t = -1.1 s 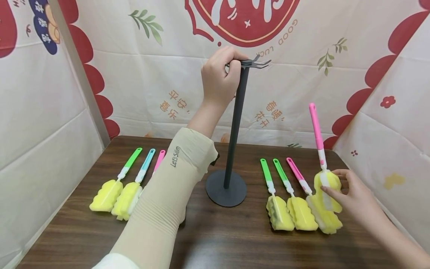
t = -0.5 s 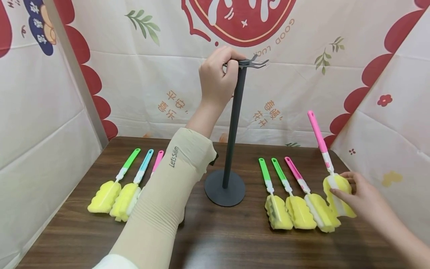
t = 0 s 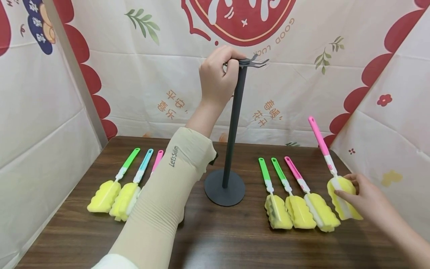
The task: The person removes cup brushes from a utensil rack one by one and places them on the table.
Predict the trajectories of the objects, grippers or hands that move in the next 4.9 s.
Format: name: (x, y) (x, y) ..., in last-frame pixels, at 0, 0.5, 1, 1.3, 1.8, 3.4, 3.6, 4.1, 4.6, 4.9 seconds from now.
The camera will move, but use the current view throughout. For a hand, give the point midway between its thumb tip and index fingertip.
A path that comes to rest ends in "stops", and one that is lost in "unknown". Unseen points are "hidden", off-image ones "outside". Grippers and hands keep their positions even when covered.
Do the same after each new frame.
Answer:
pink-handled cup brush with yellow sponge: (335, 176) (336, 179) (336, 181) (334, 182) (334, 186) (329, 198) stops
right hand: (346, 185) (348, 187) (349, 190) (347, 190) (347, 193) (342, 203) stops

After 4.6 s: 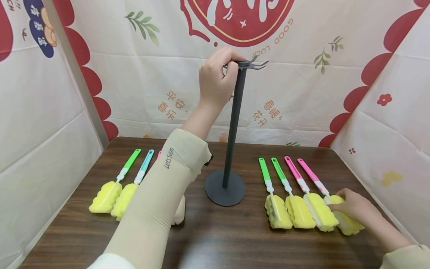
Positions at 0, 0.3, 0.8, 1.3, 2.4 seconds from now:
right hand: (340, 201) (340, 201) (340, 198) (338, 194) (311, 168)

